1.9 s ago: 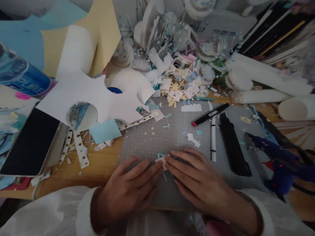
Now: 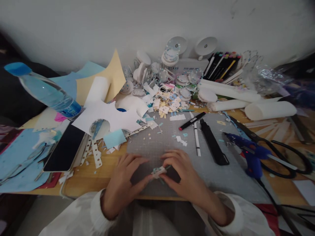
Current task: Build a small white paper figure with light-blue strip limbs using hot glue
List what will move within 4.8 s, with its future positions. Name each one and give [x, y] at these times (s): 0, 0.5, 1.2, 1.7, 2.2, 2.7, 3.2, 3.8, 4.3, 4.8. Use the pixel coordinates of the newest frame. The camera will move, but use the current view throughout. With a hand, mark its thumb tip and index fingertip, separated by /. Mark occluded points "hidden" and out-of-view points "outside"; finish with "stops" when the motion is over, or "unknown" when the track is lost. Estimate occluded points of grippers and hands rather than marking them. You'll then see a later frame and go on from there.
white paper figure with light-blue strip limbs: [158, 172] [166, 176] [163, 173] [155, 150] [159, 148] stops
white pen with black bands: [196, 136] [196, 136] [196, 136] [196, 136] [198, 137] [195, 141] [203, 165] [147, 153] [143, 159] [159, 162]
small white paper scrap: [182, 141] [182, 141] [182, 141] [182, 141] [182, 141] [182, 141] [182, 141] [190, 160] hidden hidden
left hand: [151, 174]/[150, 162] [162, 183]/[161, 181] [160, 178]/[165, 174] [153, 147]/[154, 146] [156, 156]/[163, 145] [159, 172]/[166, 149] [165, 170]/[168, 146] [132, 168]/[128, 177] [124, 174]/[123, 181] [138, 178]/[135, 185]
right hand: [164, 172]/[163, 169] [168, 181]/[168, 175] [166, 178]/[171, 184] [212, 176]/[202, 166] [201, 161]/[199, 153] [209, 157]/[206, 154] [241, 191]/[241, 192] [194, 187]/[188, 169] [222, 148]/[224, 142] [184, 178]/[192, 178]

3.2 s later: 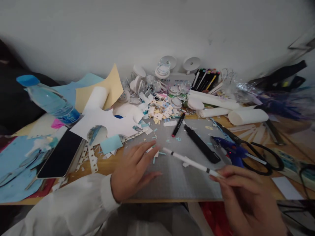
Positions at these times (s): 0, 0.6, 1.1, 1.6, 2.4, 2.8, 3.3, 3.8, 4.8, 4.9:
white pen with black bands: [192, 163] [142, 155] [137, 162] [151, 163] [234, 151] [179, 147] [180, 143] stops
left hand: [159, 170]/[161, 147] [129, 168]/[125, 178] [121, 176]/[120, 183] [134, 177]/[131, 186] [128, 179]/[123, 199] [164, 197]/[157, 190] [170, 191]/[163, 184] [166, 172]/[161, 172] [172, 177]/[168, 171] [171, 177]/[167, 170]
right hand: [222, 183]/[221, 183] [187, 188]/[181, 171] [207, 148]/[209, 143] [176, 176]/[183, 176] [223, 149]/[231, 151] [159, 140]/[161, 140] [162, 136]/[164, 140] [161, 136]/[166, 141] stops

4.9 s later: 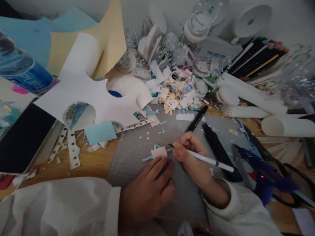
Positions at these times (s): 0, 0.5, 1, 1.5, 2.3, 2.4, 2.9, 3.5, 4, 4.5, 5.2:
white pen with black bands: [204, 159] [199, 160] [197, 165] [204, 161] [200, 164] [200, 166] [200, 168] [200, 167] [200, 151] [191, 160] [188, 192]
left hand: [175, 191]/[171, 181] [172, 189]/[165, 175] [172, 188]/[164, 176] [170, 184]/[163, 176] [171, 184]/[164, 175] [171, 183]/[164, 174] [170, 183]/[164, 174] [169, 182]/[163, 175] [153, 164]/[154, 170] [165, 171]/[159, 173] [168, 211]/[166, 193]
right hand: [174, 142]/[180, 147] [167, 143]/[178, 155] [165, 147]/[175, 157] [170, 143]/[180, 153] [166, 147]/[177, 158] [166, 148]/[177, 158] [166, 150]/[177, 159] [168, 149]/[179, 159] [188, 140]/[185, 142] [183, 151]/[191, 161] [170, 193]/[187, 201]

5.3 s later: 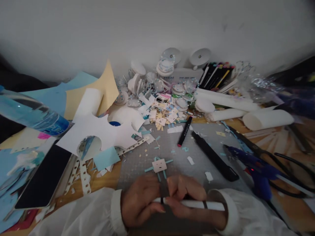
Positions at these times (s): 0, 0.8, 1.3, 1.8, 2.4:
white pen with black bands: [190, 204] [189, 170] [189, 170] [189, 170] hidden
left hand: [165, 214]/[164, 206] [158, 167]/[159, 157] [169, 117]/[166, 99] [170, 121]/[169, 104] [213, 215]/[225, 190]
right hand: [166, 200]/[182, 208] [212, 175]/[204, 164] [216, 175]/[210, 170] [213, 173]/[207, 168] [200, 182]/[201, 163]

